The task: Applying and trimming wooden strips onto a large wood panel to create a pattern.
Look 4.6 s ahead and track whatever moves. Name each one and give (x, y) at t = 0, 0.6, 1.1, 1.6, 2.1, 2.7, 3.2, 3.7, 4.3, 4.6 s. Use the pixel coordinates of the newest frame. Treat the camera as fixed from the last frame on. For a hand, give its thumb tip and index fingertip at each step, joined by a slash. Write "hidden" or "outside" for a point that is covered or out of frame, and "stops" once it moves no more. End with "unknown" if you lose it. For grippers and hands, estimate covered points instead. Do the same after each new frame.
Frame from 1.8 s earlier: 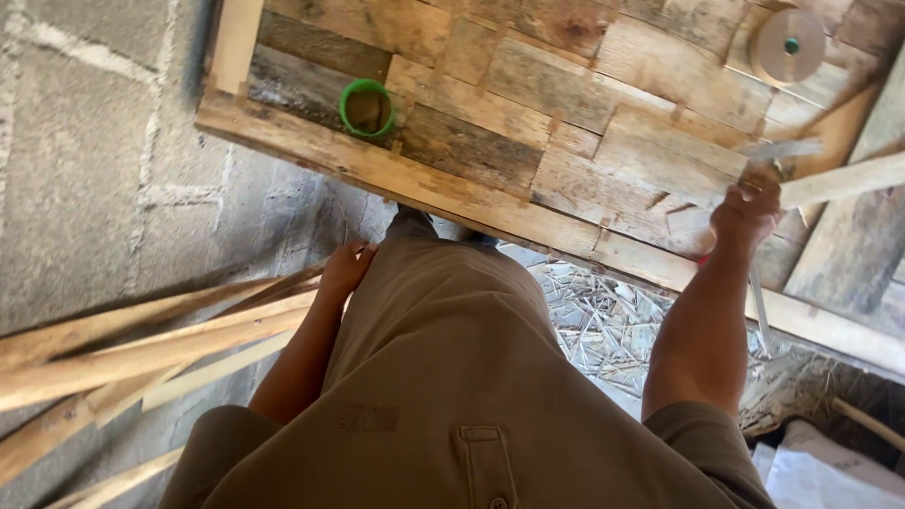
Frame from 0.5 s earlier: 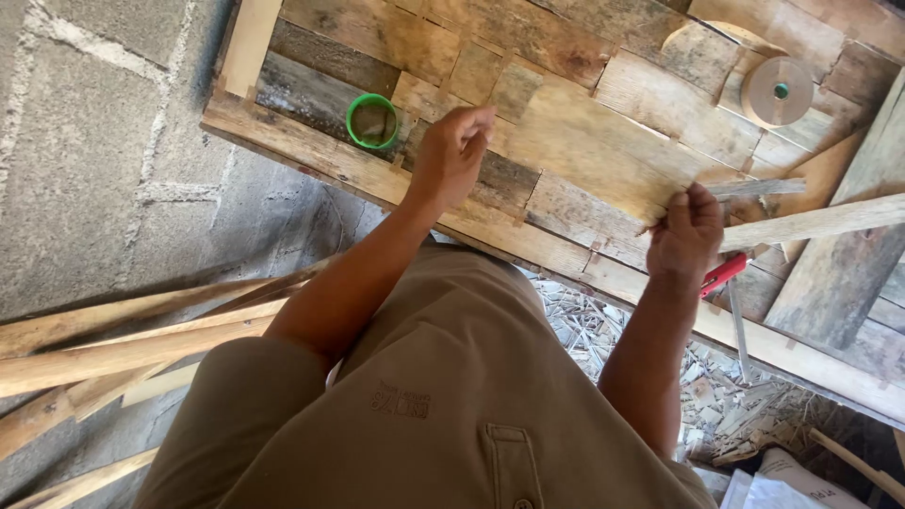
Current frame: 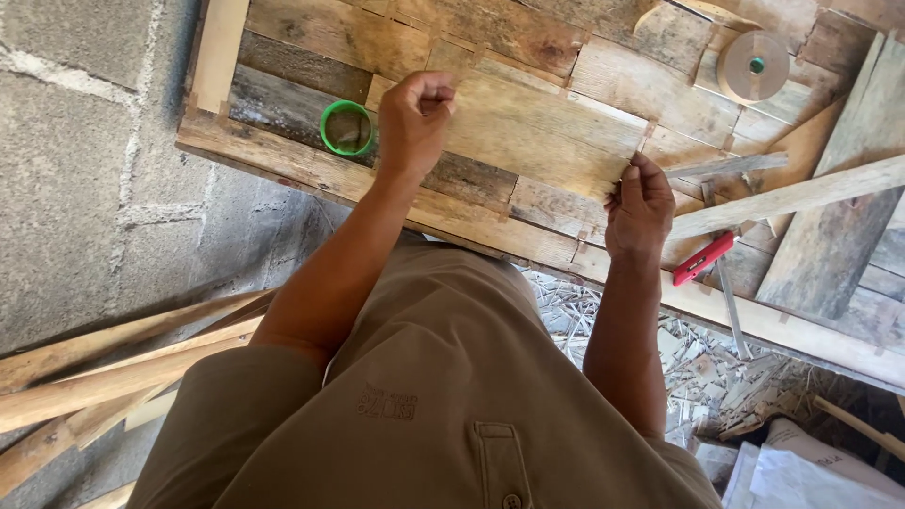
light wood veneer strip: (544, 134) (521, 119) (474, 56) outside outside outside outside outside stops
left hand: (454, 104)/(454, 78) (428, 90)/(424, 66) (390, 32)/(385, 13) outside outside outside outside outside stops
right hand: (631, 167)/(628, 154) (611, 149)/(612, 131) (551, 85)/(557, 71) outside outside outside outside outside stops

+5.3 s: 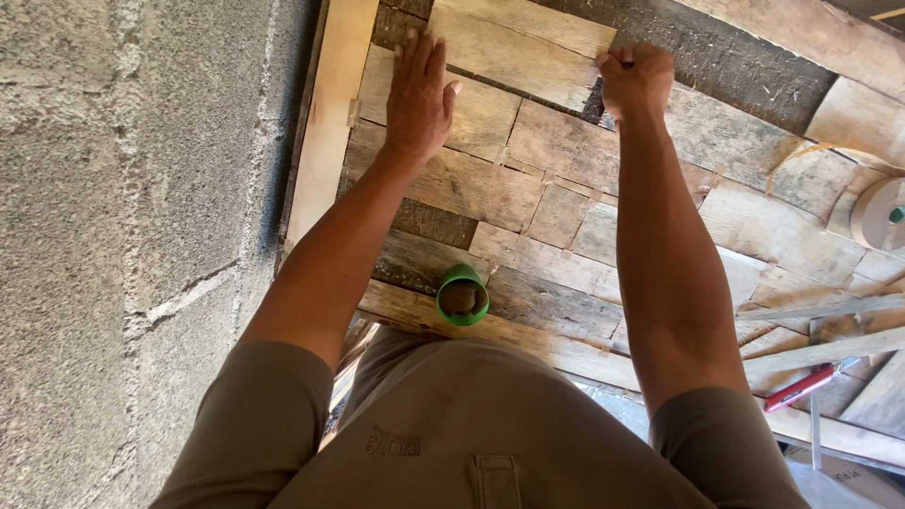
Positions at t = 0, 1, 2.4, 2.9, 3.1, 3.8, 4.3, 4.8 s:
light wood veneer strip: (519, 48) (528, 59) (531, 62) stops
left hand: (456, 79)/(436, 34) (456, 89)/(444, 46) (475, 112)/(458, 62) (469, 105)/(450, 59) (467, 104)/(451, 60) (450, 102)/(447, 57) (438, 97)/(439, 49) (442, 97)/(437, 49)
right hand: (599, 56)/(604, 65) (621, 89)/(621, 49) (617, 94)/(624, 54) (612, 93)/(625, 56) (610, 96)/(623, 58) (623, 94)/(627, 56) (613, 96)/(628, 55) (627, 93)/(630, 56)

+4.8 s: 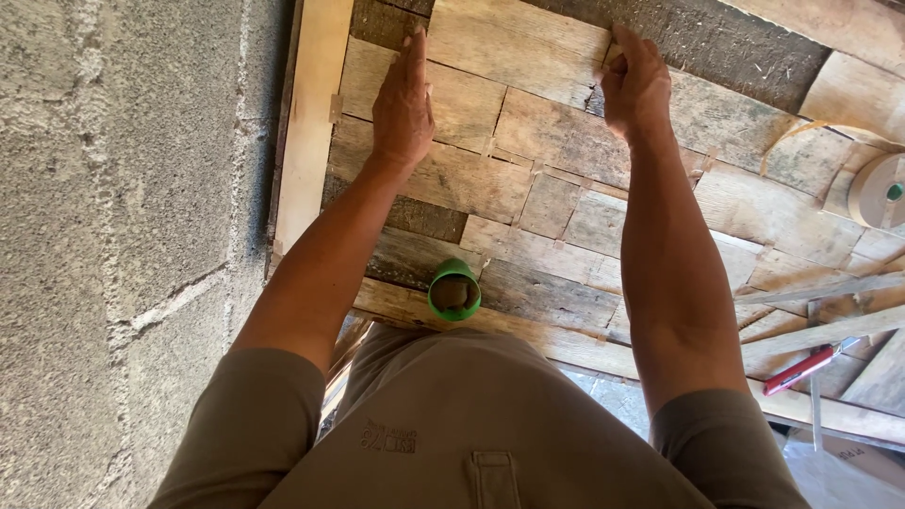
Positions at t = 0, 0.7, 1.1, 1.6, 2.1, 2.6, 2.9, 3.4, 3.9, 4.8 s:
light wood veneer strip: (518, 47) (526, 64) (526, 64) (526, 64) (526, 64) (526, 64) (526, 64) (526, 64) (526, 64) (506, 53)
red utility knife: (800, 369) (800, 369) (800, 369) (800, 369) (806, 359) (857, 367) (783, 235) (673, 50) (675, 69) (657, 249)
left hand: (424, 82)/(415, 31) (403, 127)/(368, 87) (396, 232)/(369, 207) (455, 332)/(423, 312) (525, 379)/(503, 365) (515, 247)/(489, 210) (497, 180)/(475, 134) (497, 129)/(474, 77) (505, 89)/(485, 38) (448, 38)/(409, 15)
right hand: (615, 70)/(617, 30) (661, 137)/(669, 108) (677, 298)/(688, 278) (778, 377)/(812, 380) (788, 367)/(797, 365) (856, 390)/(855, 396) (787, 263)/(786, 256) (687, 78)/(667, 45) (683, 97)/(680, 57) (660, 271)/(662, 243)

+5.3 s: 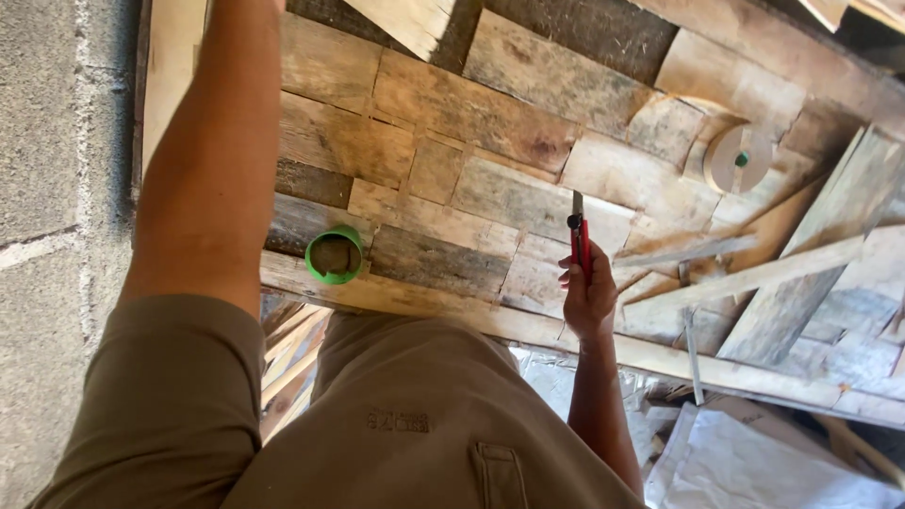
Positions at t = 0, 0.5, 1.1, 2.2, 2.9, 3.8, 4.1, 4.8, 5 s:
red utility knife: (580, 243) (619, 298) (618, 316) (601, 232) (599, 231) (596, 226) (593, 225) (587, 228) (586, 228)
right hand: (575, 264)/(580, 241) (607, 316)/(617, 296) (609, 327)/(637, 308) (578, 265)/(616, 237) (574, 265)/(614, 235) (571, 263)/(609, 227) (576, 266)/(604, 225) (574, 266)/(598, 232) (574, 267)/(597, 232)

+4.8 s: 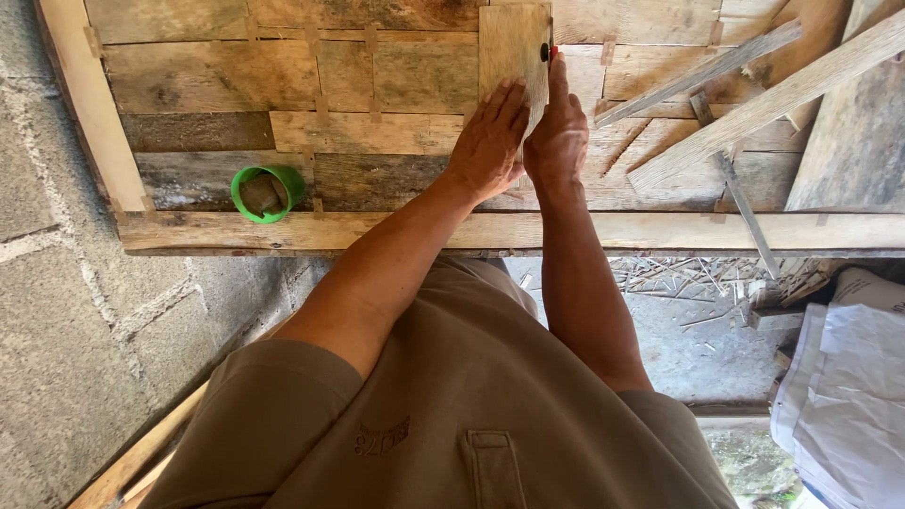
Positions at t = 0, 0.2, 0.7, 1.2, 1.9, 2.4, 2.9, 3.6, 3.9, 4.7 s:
red utility knife: (552, 57) (551, 58) (551, 69) (549, 96) (547, 125) (547, 139) (547, 147) (547, 161) (545, 170) (541, 179)
left hand: (523, 169)/(526, 99) (523, 169)/(525, 100) (521, 167)/(525, 101) (526, 167)/(524, 102) (533, 174)/(526, 105) (534, 173)/(529, 100) (532, 171)/(528, 100) (528, 165)/(530, 99) (531, 165)/(530, 96) (525, 153)/(547, 102)
right hand: (556, 117)/(565, 56) (556, 120)/(565, 57) (553, 130)/(564, 68) (548, 151)/(560, 98) (543, 185)/(559, 130) (545, 196)/(559, 144) (546, 199)/(558, 152) (548, 210)/(559, 164) (546, 225)/(557, 175) (544, 227)/(553, 183)

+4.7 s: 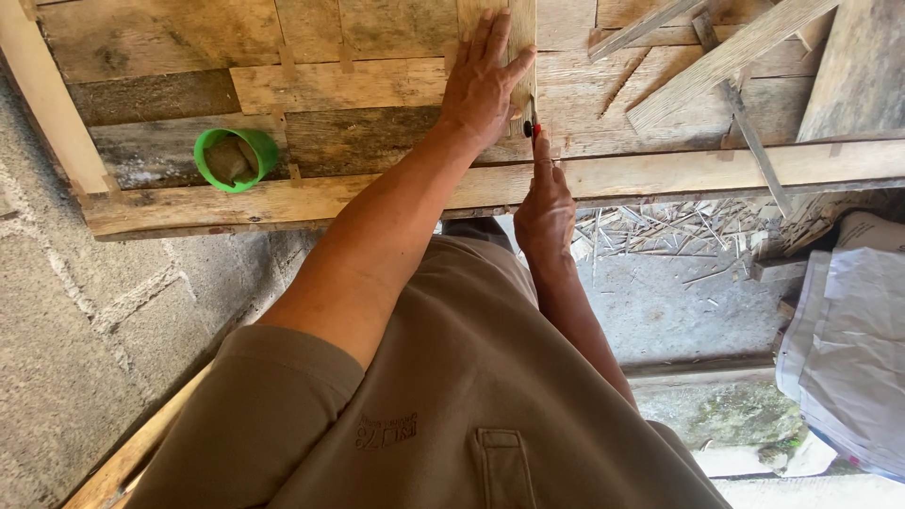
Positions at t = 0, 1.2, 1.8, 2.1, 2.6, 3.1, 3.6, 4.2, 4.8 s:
light wood veneer strip: (499, 35) (495, 37) (496, 36) (496, 36) (493, 19) (493, 8) (499, 16) (492, 25) (493, 45)
red utility knife: (534, 131) (533, 150) (534, 155) (534, 159) (559, 166) (640, 65) (641, 91) stops
left hand: (516, 104)/(536, 45) (514, 106)/(535, 45) (511, 100)/(538, 42) (510, 101)/(536, 45) (514, 106)/(532, 42) (497, 130)/(492, 68) (498, 143)/(476, 77) (488, 93)/(458, 34) (492, 125)/(480, 63)
right hand: (540, 182)/(547, 131) (537, 202)/(546, 149) (538, 213)/(545, 156) (538, 219)/(544, 160) (565, 213)/(567, 166) (612, 97)/(636, 47) (534, 52)/(543, 43) (523, 83)/(518, 82) (514, 115)/(490, 95)

